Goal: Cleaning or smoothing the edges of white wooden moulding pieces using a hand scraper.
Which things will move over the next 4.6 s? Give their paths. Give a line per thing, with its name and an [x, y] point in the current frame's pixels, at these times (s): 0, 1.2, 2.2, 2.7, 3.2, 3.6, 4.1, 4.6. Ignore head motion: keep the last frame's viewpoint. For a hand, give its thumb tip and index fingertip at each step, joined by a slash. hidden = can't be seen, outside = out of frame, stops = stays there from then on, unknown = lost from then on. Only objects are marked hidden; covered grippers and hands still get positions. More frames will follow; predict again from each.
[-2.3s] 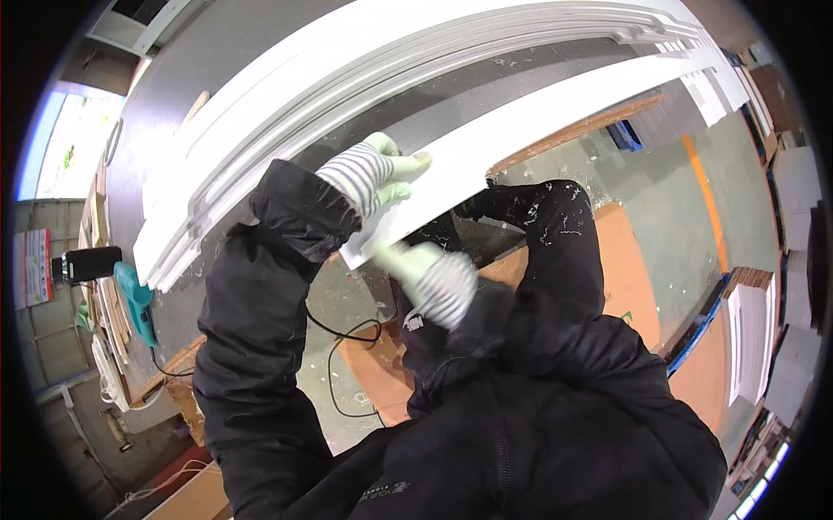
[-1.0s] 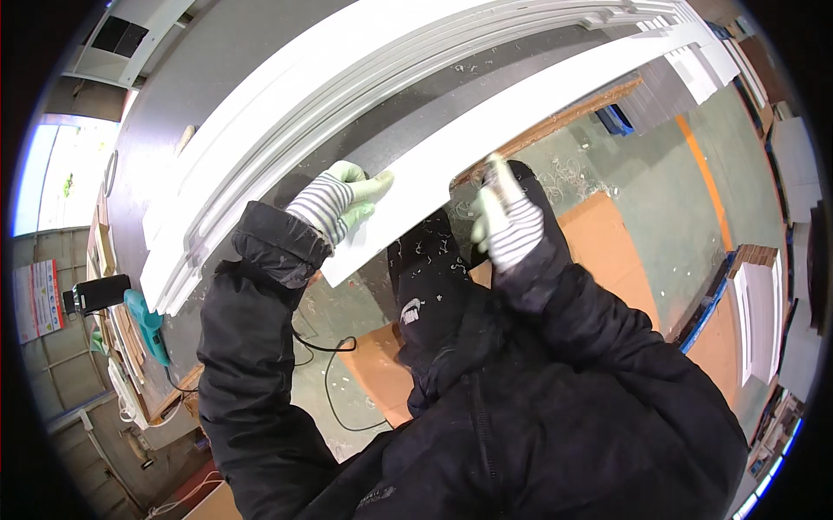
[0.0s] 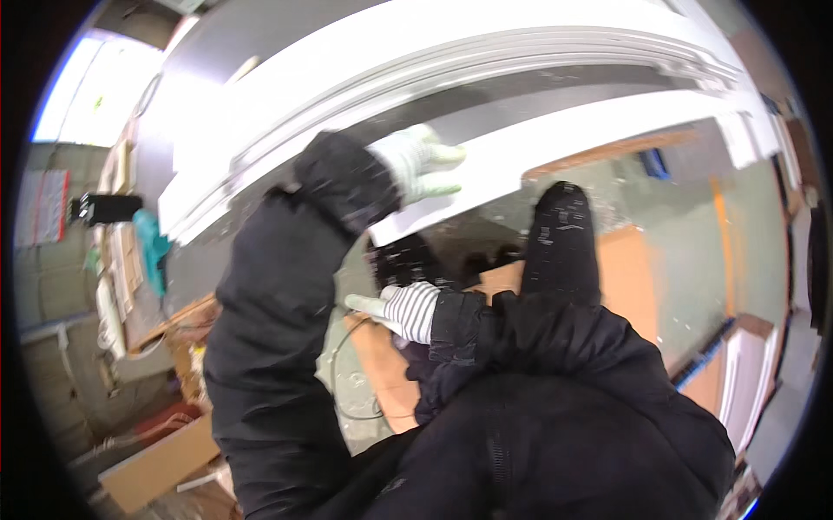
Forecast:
white notched wooden moulding board: [586, 121] [499, 24] outside [670, 34] stops
white notched wooden moulding board: hidden hidden [547, 19] [537, 114] [573, 114] [572, 114] [575, 115] [566, 116]
small metal hand scraper: [351, 309] hidden [611, 111] [653, 187] [668, 123] [678, 117] [686, 126] [612, 141]
left hand: [446, 192]/[456, 158] [240, 159]/[224, 141] [298, 57]/[278, 6] [381, 205]/[371, 150] [469, 179]/[479, 130] [470, 179]/[471, 132] [471, 180]/[475, 131] [469, 178]/[484, 131]
right hand: [389, 317]/[362, 294] [640, 43]/[634, 61] [598, 109]/[606, 105] [647, 195]/[650, 182] [671, 133]/[667, 117] [691, 128]/[689, 117] [681, 138]/[680, 126] [635, 145]/[617, 146]

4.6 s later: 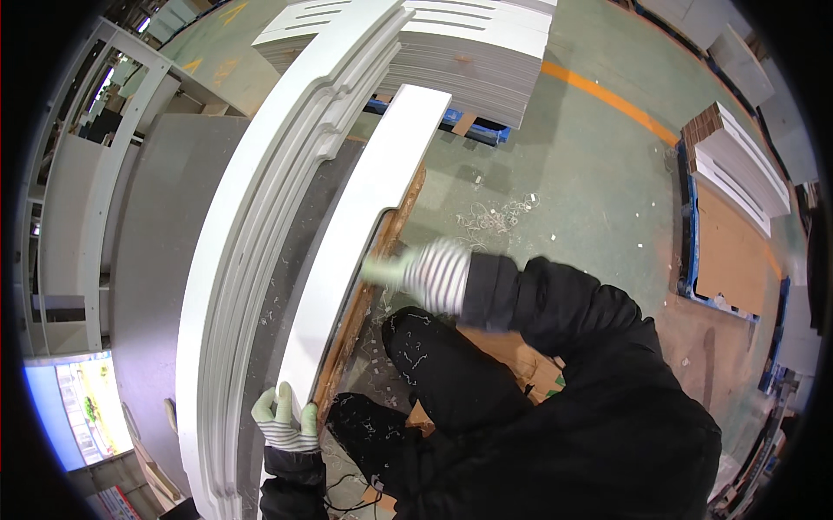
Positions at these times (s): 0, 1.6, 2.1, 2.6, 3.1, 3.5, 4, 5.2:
white notched wooden moulding board: [328, 273] [330, 304] [327, 312] [322, 327] [329, 332] [324, 340] [316, 359] [315, 344]
small metal hand scraper: [364, 268] [388, 206] [408, 205] [354, 275] [333, 342] [320, 390] [322, 416] [347, 310]
left hand: [311, 409]/[281, 386] [318, 409]/[288, 388] [319, 410]/[288, 387] [322, 406]/[289, 384] [330, 418]/[282, 392] [337, 416]/[287, 388] [331, 421]/[288, 397] [317, 489]/[265, 468]
right hand: [382, 247]/[381, 251] [403, 233]/[397, 189] [421, 226]/[407, 193] [353, 288]/[349, 290] [366, 284]/[357, 262] [336, 379]/[320, 363] [338, 402]/[317, 393] [362, 331]/[335, 301]

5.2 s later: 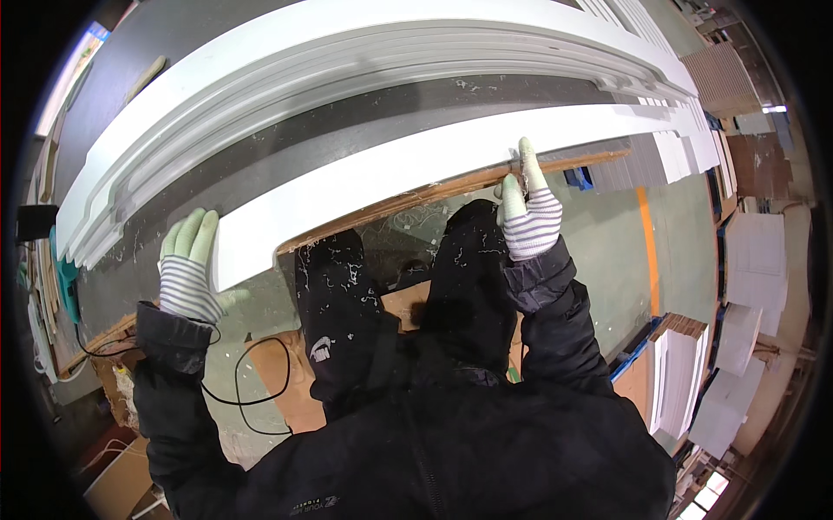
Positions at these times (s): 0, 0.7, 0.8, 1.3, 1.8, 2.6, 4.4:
white notched wooden moulding board: [449, 152] [468, 153] [473, 152] [469, 151] [503, 138] [497, 140] [515, 135]
small metal hand scraper: [515, 162] [367, 218] [353, 233] [360, 217] [342, 281] [377, 220] hidden
left hand: [240, 294]/[214, 213] [288, 269]/[296, 206] [290, 266]/[298, 202] [292, 261]/[300, 198] [338, 245]/[343, 171] [265, 249]/[278, 207] [264, 251]/[268, 207]
right hand: [504, 188]/[514, 148] [380, 241]/[362, 201] [374, 253]/[347, 216] [382, 247]/[344, 230] [366, 268]/[342, 244] [373, 235]/[368, 212] [384, 222]/[374, 193]

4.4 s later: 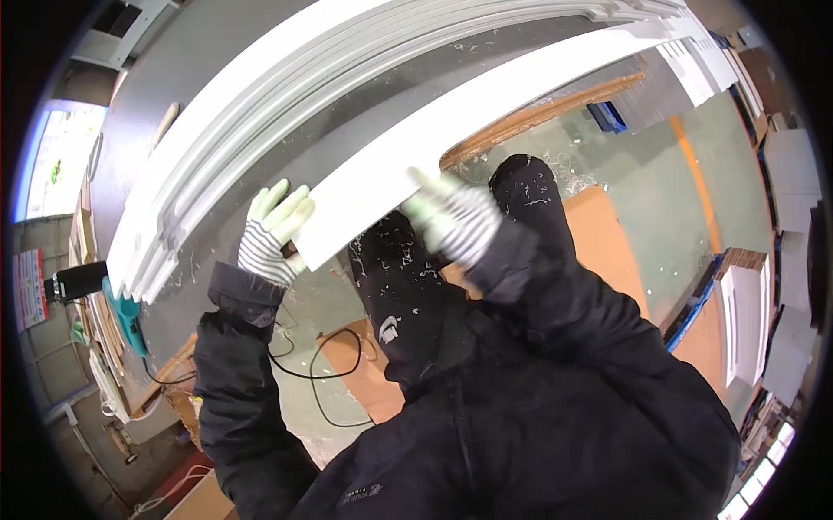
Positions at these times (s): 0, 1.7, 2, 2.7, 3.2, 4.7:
white notched wooden moulding board: [521, 82] [508, 87] [520, 78] [589, 139] outside [460, 103]
left hand: [315, 247]/[309, 205] [322, 243]/[318, 204] [314, 246]/[306, 208] [367, 329]/[371, 271] [373, 392]/[253, 120] [327, 226]/[302, 181]
right hand: [421, 192]/[406, 169] [338, 317]/[302, 291] [408, 184]/[393, 197] [620, 119]/[599, 107] [590, 107]/[574, 36] [617, 86]/[616, 101]

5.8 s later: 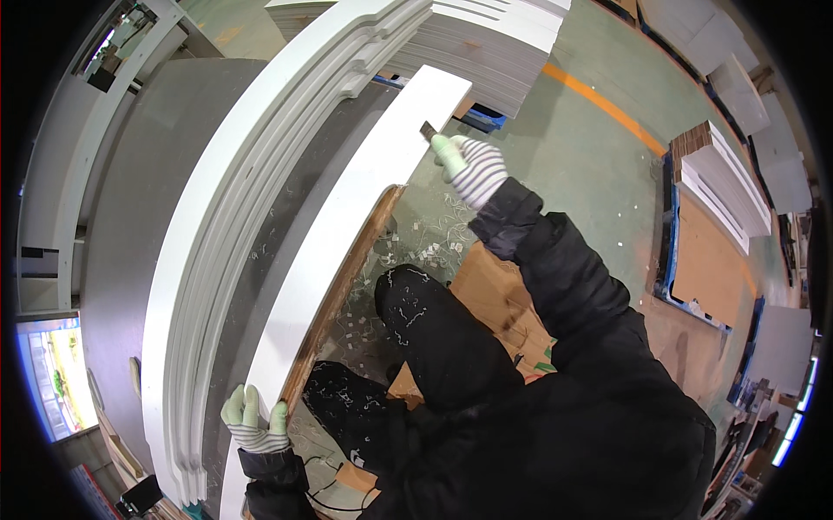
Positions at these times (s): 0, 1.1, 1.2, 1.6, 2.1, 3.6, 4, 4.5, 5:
white notched wooden moulding board: [310, 273] [307, 284] [307, 283] [306, 284] [306, 281] [321, 281] [320, 279] [316, 271] [329, 240]
small metal hand scraper: [428, 133] [411, 179] [418, 181] [396, 179] [385, 179] [303, 343] [329, 288] [319, 303] [324, 287]
left hand: [282, 407]/[249, 390] [289, 408]/[250, 388] [287, 407]/[251, 388] [289, 405]/[249, 386] [288, 401]/[254, 382] [315, 370]/[274, 343] [309, 388]/[265, 363] [305, 391]/[262, 367] [294, 433]/[260, 407]
right hand: [433, 140]/[437, 166] [404, 207]/[405, 202] [416, 201]/[416, 200] [411, 204]/[417, 191] [401, 199]/[399, 203] [307, 351]/[314, 340] [329, 299]/[349, 312] [320, 316]/[341, 325] [322, 307]/[345, 305]

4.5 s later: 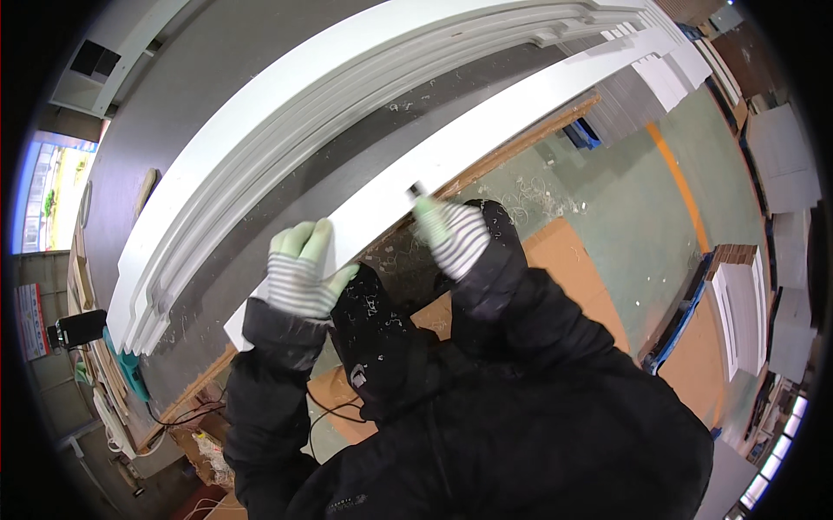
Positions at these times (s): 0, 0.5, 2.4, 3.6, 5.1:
white notched wooden moulding board: [436, 159] [460, 140] [463, 132] [459, 131] [346, 38]
small metal hand scraper: [415, 191] [429, 179] [348, 276] [301, 339] outside
left hand: [348, 273]/[322, 223] [302, 316]/[290, 267] [322, 304]/[303, 257] [304, 294]/[298, 254] [111, 328]/[118, 314]
right hand: [416, 201]/[418, 225] [423, 194]/[433, 208] [358, 278]/[375, 291] [306, 343]/[332, 333] outside/[486, 16]

